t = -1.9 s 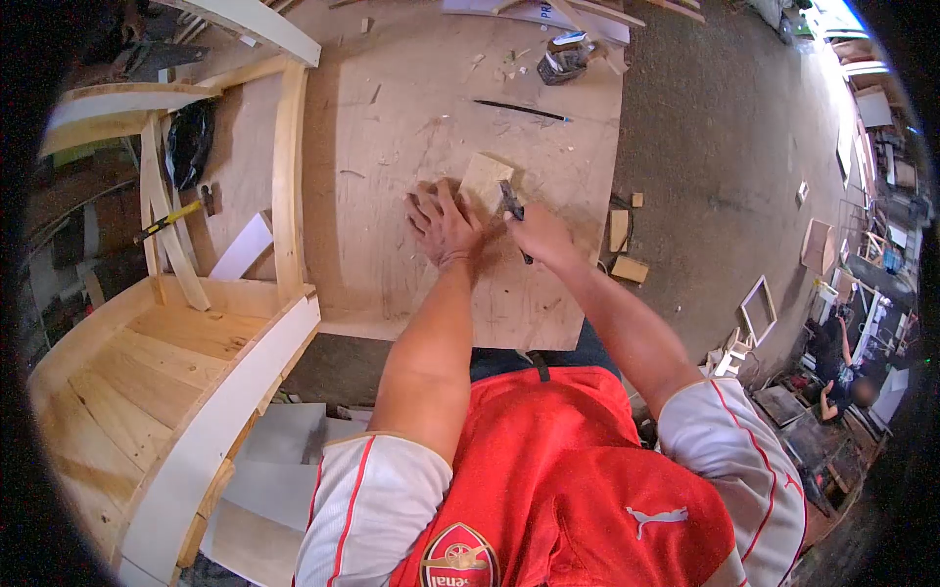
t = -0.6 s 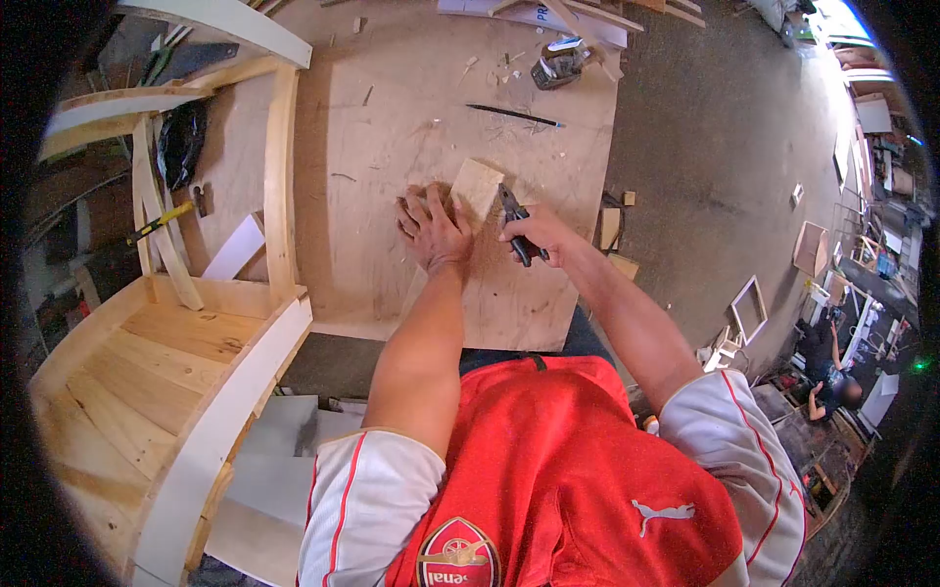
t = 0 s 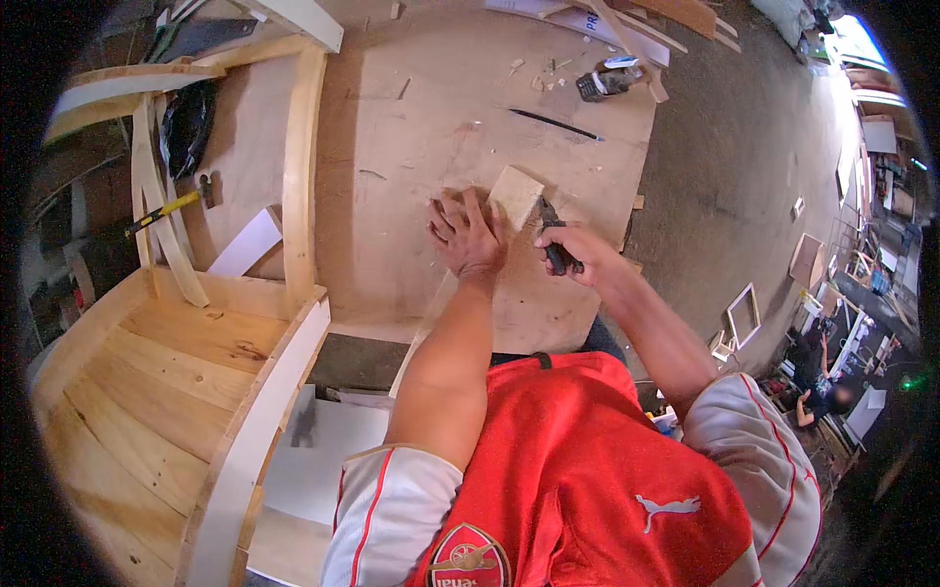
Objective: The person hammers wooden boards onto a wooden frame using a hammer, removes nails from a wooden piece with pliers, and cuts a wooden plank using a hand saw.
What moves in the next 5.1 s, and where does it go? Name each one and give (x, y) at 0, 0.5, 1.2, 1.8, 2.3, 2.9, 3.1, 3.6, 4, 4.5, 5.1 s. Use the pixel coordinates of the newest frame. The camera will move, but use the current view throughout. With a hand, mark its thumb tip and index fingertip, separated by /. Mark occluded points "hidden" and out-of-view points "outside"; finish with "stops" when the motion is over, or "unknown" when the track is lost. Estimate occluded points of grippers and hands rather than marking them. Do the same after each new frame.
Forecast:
black-handled pliers: (554, 233) (545, 230) (542, 230) (541, 231) (536, 232) (535, 221) (537, 219) (541, 226) (571, 212) (536, 224) (537, 219)
right hand: (536, 239)/(542, 241) (542, 221)/(536, 237) (524, 215)/(523, 224) (531, 224)/(523, 234) (527, 224)/(522, 236) (529, 211)/(527, 226) (531, 207)/(526, 227) (535, 206)/(528, 225) (558, 194)/(553, 214) (529, 223)/(514, 224) (518, 216)/(519, 220)

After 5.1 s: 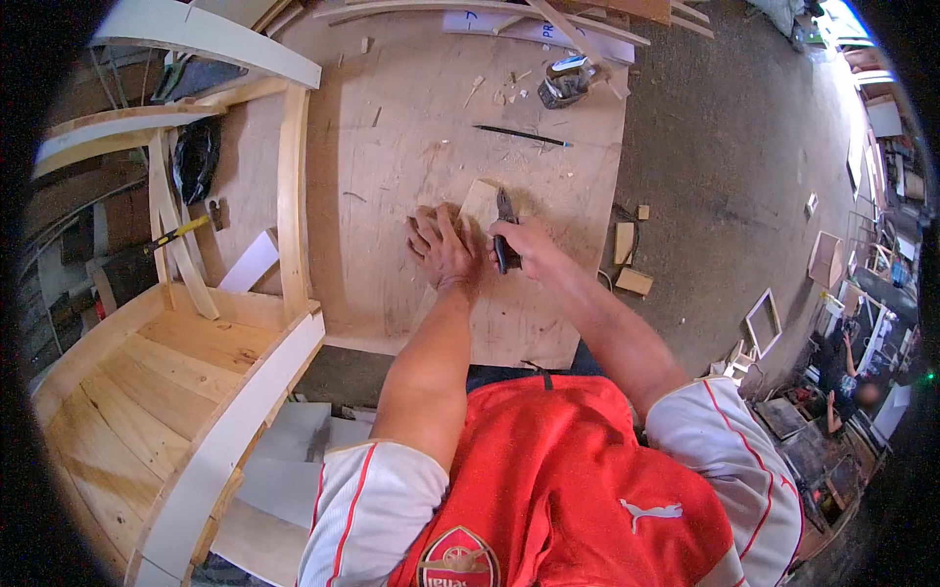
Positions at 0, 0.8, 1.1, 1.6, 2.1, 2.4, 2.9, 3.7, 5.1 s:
black-handled pliers: (505, 229) (493, 146) (497, 153) stops
light wooden plank: (477, 210) (438, 287) (438, 287) (435, 306) (490, 309) (429, 301) (285, 253) (209, 230) (232, 210)
left hand: (467, 223)/(441, 205) (441, 227)/(417, 210) (372, 225)/(353, 212) (370, 236)/(355, 222) (367, 344)/(340, 317) (354, 347)/(307, 322) (326, 322)/(281, 303) (335, 279)/(304, 269) (336, 266)/(318, 254)
right hand: (488, 227)/(491, 232) (490, 168)/(506, 138) (402, 226)/(401, 190) (457, 322)/(418, 298) (532, 315)/(505, 267) (489, 301)/(469, 251) (313, 252)/(275, 218) (234, 238)/(207, 236) (251, 236)/(226, 217)

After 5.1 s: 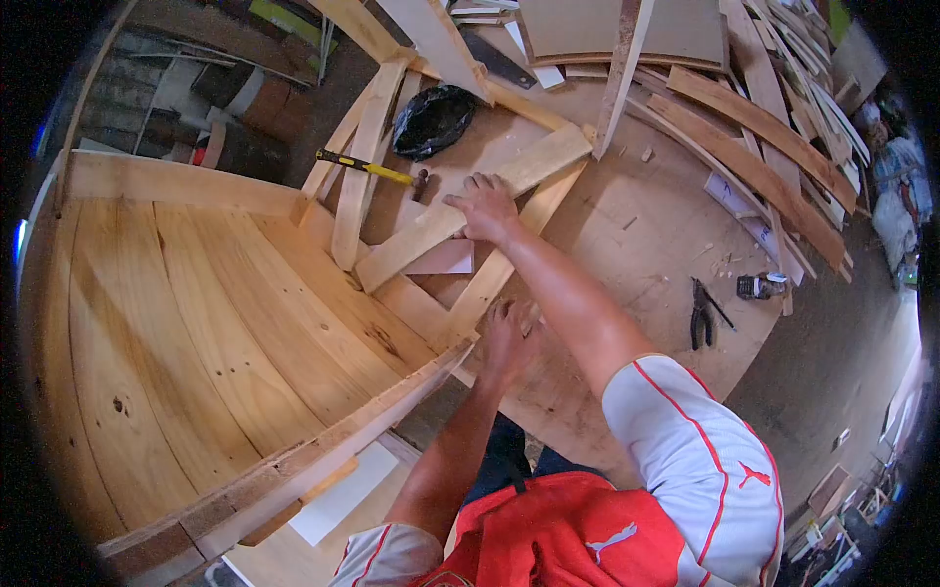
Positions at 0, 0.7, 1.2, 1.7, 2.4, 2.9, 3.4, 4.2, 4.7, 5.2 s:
light wooden plank: (473, 204) (462, 208) (460, 210) (460, 210) (462, 210) (435, 219) (424, 195) (592, 262) (579, 261) (569, 249)
green-handled hand saw: (496, 62) (496, 62) (496, 62) (496, 62) (496, 62) (496, 62) (496, 62) (496, 62) (479, 42) (469, 46)
left hand: (540, 324)/(526, 303) (544, 327)/(532, 308) (541, 326)/(527, 310) (539, 331)/(527, 317) (535, 331)/(524, 317) (449, 253)/(433, 248) (419, 220)/(429, 202) (569, 245)/(552, 202) stops
right hand: (461, 237)/(447, 200) (455, 237)/(444, 199) (457, 237)/(443, 197) (458, 237)/(444, 197) (459, 237)/(445, 197) (462, 237)/(441, 190) (496, 270)/(506, 198) (576, 215)/(585, 200) (512, 84)/(512, 77) (506, 72)/(511, 66)

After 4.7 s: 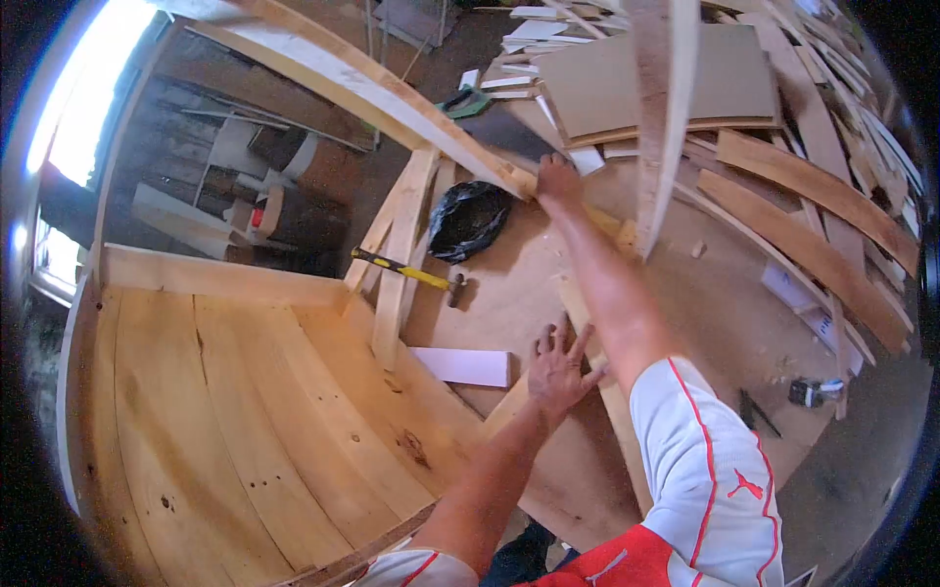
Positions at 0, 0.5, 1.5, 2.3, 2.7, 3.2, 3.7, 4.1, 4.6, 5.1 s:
light wooden plank: (614, 384) (605, 373) (630, 416) (639, 500) (630, 522) (640, 525) (673, 531) (681, 549) (711, 533) (714, 533)
green-handled hand saw: (502, 129) (495, 131) (608, 309) (702, 565) (694, 534) (693, 535) outside outside outside (740, 580)
left hand: (605, 366)/(588, 323) (604, 366)/(588, 321) (603, 372)/(564, 348) (654, 483)/(659, 466) (655, 506)/(668, 488) (659, 512)/(670, 494) (688, 523)/(702, 503) (692, 550)/(708, 528) (772, 502)/(776, 473) (771, 496)/(777, 467)
right hand: (545, 174)/(545, 164) (539, 156)/(544, 149) (637, 382)/(651, 385) outside (642, 568)/(652, 563) (739, 555)/(742, 547) outside outside outside outside

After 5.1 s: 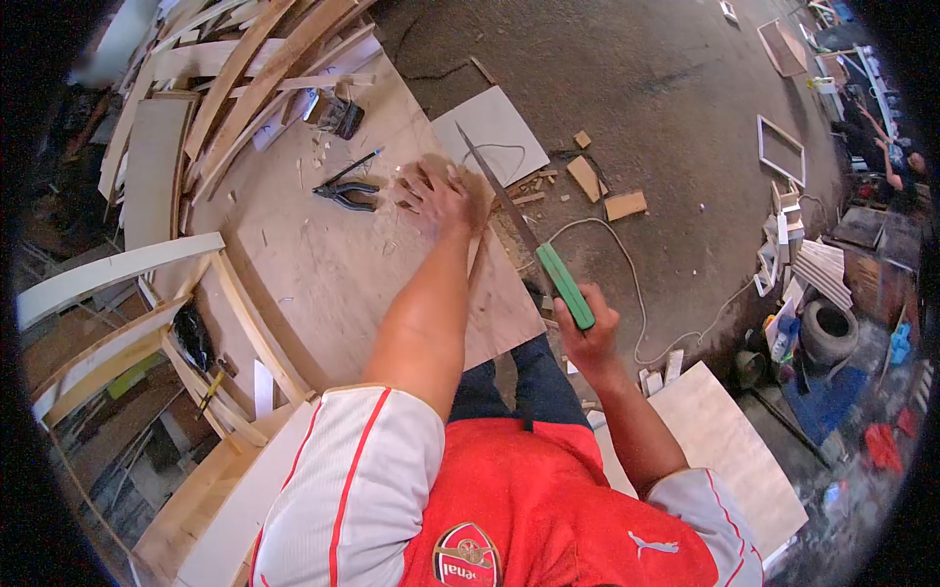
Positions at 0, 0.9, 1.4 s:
green-handled hand saw: (524, 230) (501, 238) (511, 228)
right hand: (557, 301)/(567, 291) (525, 313)/(538, 304) (531, 289)/(544, 294)

